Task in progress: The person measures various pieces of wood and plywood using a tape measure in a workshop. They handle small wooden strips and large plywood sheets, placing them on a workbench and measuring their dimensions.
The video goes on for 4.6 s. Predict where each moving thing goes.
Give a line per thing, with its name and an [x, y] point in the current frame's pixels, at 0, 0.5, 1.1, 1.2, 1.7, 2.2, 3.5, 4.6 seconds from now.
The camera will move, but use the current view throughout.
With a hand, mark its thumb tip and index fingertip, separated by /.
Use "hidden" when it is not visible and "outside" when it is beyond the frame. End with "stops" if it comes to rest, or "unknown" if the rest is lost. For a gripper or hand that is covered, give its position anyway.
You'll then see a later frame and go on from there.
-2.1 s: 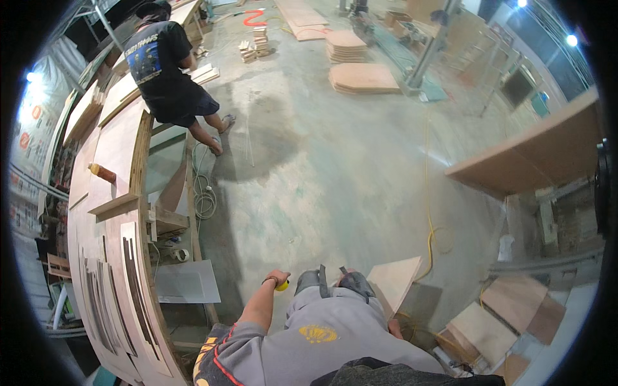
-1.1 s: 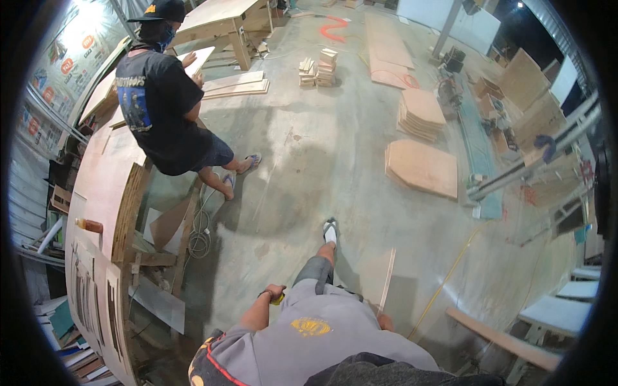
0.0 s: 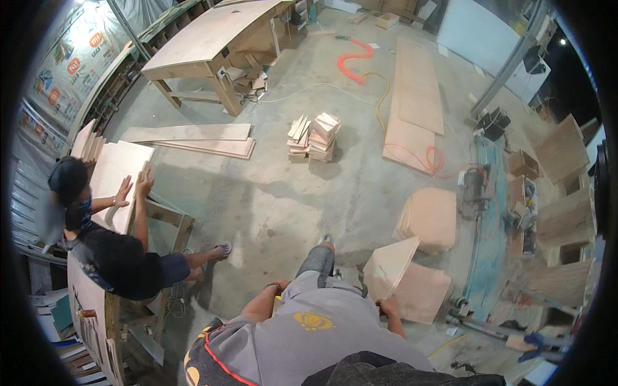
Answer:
yellow tape measure: [285, 260] [317, 187] [338, 127] [342, 127] [332, 93] [303, 52] hidden [296, 4]
small brownish plywood panel: [389, 267] [418, 172] [399, 103] [399, 95] [370, 50] [316, 28] [289, 25] [285, 3]
left hand: [295, 286]/[290, 286] [326, 175]/[319, 182] [343, 115]/[340, 119] [345, 116]/[341, 120] [332, 83]/[329, 92] [296, 48]/[299, 53] [312, 36]/[312, 42] [293, 5]/[295, 7]
right hand: [377, 303]/[380, 307] [420, 211]/[424, 217] [413, 128]/[418, 131] [411, 116]/[416, 119] [383, 55]/[386, 57] [331, 23]/[331, 25] [275, 29]/[274, 28] [294, 1]/[295, 4]

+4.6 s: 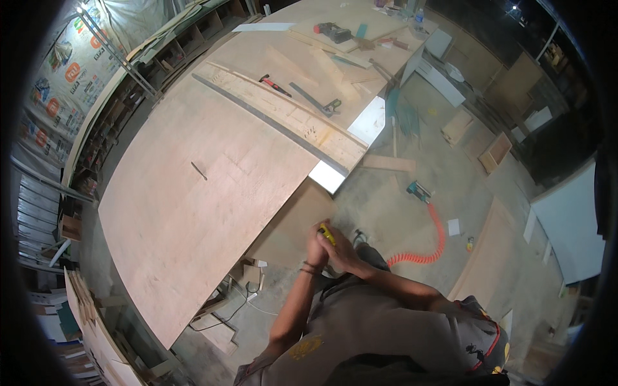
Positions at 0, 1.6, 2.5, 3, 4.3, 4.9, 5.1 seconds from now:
yellow tape measure: [326, 234] [446, 123] [415, 97] [416, 91] stops
tapered wooden strip: [290, 66] [300, 56] [336, 66] [348, 72] [352, 75] stops
left hand: [319, 228]/[326, 224] [311, 78]/[311, 85] [355, 92]/[359, 90] stops
right hand: [321, 238]/[327, 223] [442, 125]/[441, 121] [408, 96]/[408, 99] [411, 92]/[410, 94] [417, 95]/[415, 92] stops

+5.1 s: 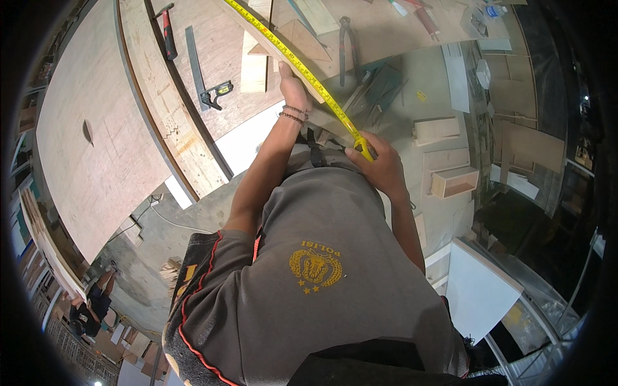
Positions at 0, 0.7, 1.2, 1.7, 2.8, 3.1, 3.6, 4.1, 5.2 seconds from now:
yellow tape measure: [364, 148] [362, 149] [361, 151] [358, 149] [354, 132] [365, 134] [374, 154] [371, 162] [359, 151]
tapered wooden strip: [275, 48] [275, 50] [276, 51] [274, 49] [242, 17] [212, 9] [213, 29] stops
straight wooden strip with a knot: outside outside outside outside outside outside outside outside [251, 37]
left hand: [279, 64]/[298, 62] [280, 63]/[298, 60] [280, 64]/[298, 62] [277, 62]/[297, 61] [260, 49]/[259, 52] [226, 41]/[207, 42] outside outside [285, 70]/[306, 68]
right hand: [351, 152]/[363, 133] [348, 153]/[360, 133] [345, 154]/[359, 134] [341, 152]/[356, 132] [345, 131]/[350, 121] [356, 130]/[360, 120] [367, 153]/[368, 147] [366, 162]/[371, 152] [347, 153]/[355, 142]

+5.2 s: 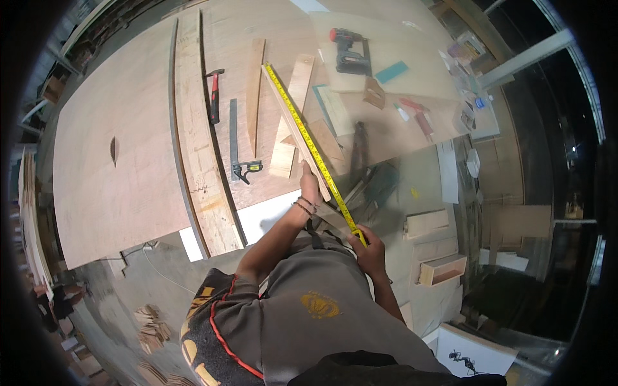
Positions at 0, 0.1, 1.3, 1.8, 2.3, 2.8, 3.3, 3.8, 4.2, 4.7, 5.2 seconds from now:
yellow tape measure: [359, 236] [359, 238] [361, 239] [362, 239] [362, 238] [361, 237] [348, 223] [323, 176] [315, 135] [320, 135] [320, 135]
straight wooden strip with a knot: [294, 132] [293, 133] [304, 144] [304, 144] [304, 145] [301, 138] [286, 111] [266, 99] stops
red and black cordless drill: [350, 51] [350, 51] [350, 51] [350, 51] [350, 51] [350, 51] [350, 51] [350, 51] [350, 51] [356, 38] [301, 30]
left hand: [305, 162]/[322, 163] [304, 161]/[321, 161] [309, 156]/[323, 162] [311, 155]/[323, 162] [311, 156]/[324, 163] [313, 156]/[324, 162] [300, 156]/[305, 159] [272, 152]/[261, 146] [278, 162]/[264, 143] [295, 161]/[270, 148] [293, 164]/[268, 152]
right hand: [350, 237]/[357, 229] [350, 238]/[357, 229] [349, 239]/[361, 227] [350, 239]/[362, 226] [350, 239]/[362, 226] [348, 238]/[361, 225] [342, 220]/[345, 210] [314, 178]/[323, 174] [308, 146]/[317, 125] [339, 62]/[345, 45] [286, 48]/[284, 37]

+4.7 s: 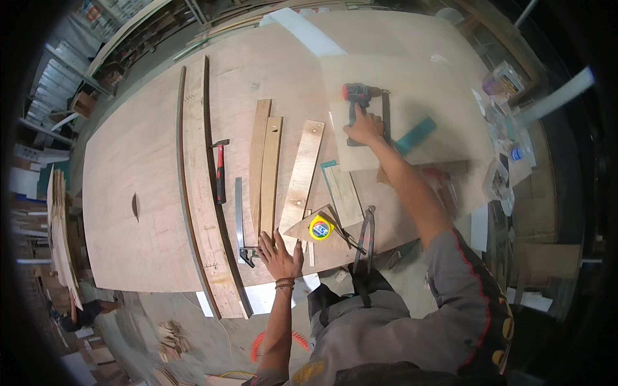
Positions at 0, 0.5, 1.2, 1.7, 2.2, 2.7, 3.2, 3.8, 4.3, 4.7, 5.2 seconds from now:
red and black cordless drill: [360, 111] [300, 97] [298, 108] stops
hand saw with wooden handle: [387, 130] [387, 130] [383, 133] [363, 208] [372, 217] [372, 217] [372, 217] [372, 217] [372, 217] [372, 217] hidden
flat teal strip: [415, 135] [415, 135] [415, 135] [415, 135] [412, 133] [381, 193] [392, 204] [392, 204] [392, 204] hidden hidden
large pale plywood sheet: [406, 111] [406, 111] [406, 111] [406, 111] [406, 111] [411, 120] [420, 104] [396, 109] [178, 277] [150, 354] [117, 340]
left hand: [298, 246]/[274, 233] [297, 247]/[273, 235] [295, 248]/[271, 235] [269, 243]/[249, 236] [315, 174]/[305, 164] [317, 156]/[308, 144] [384, 143]/[378, 142] [360, 213]/[360, 182] [208, 376]/[197, 350] outside/[186, 379] [156, 373]/[154, 366]
right hand: [348, 130]/[356, 105] [289, 115]/[288, 99] [375, 174]/[392, 149] [396, 230]/[391, 205] [408, 144]/[402, 130] [379, 199]/[380, 181] [448, 169]/[455, 164] [440, 174]/[433, 161] [307, 272]/[286, 245] [173, 321]/[163, 312] [124, 313]/[123, 312]

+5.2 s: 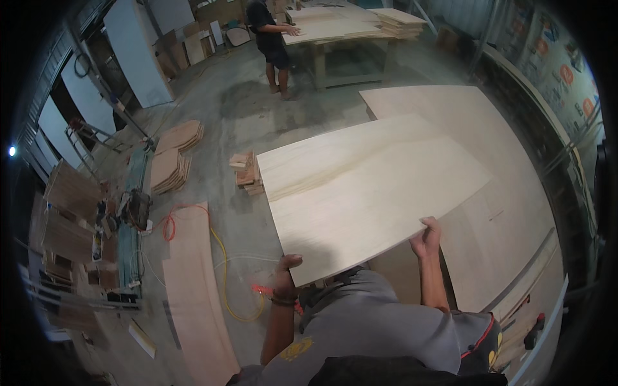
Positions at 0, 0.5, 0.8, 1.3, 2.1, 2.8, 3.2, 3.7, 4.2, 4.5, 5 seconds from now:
large pale plywood sheet: [372, 191] [337, 99] [333, 68] [338, 44] [346, 32] [334, 30] stops
left hand: [296, 259]/[307, 251] [280, 144]/[288, 142] [284, 100]/[291, 100] [303, 68]/[308, 71] [325, 46]/[327, 49] [283, 105]/[284, 113] [291, 102]/[290, 107] [291, 109]/[292, 113] [299, 124]/[299, 128] [288, 132]/[288, 135] [321, 153]/[320, 155]
right hand: [425, 219]/[422, 213] [378, 117]/[374, 115] [361, 83]/[361, 84] [362, 57]/[363, 58] [364, 43]/[370, 47] [355, 33]/[354, 39] [337, 80]/[338, 83] [331, 127]/[334, 132] [282, 178]/[277, 182] [303, 164]/[307, 169] [260, 214]/[259, 216]

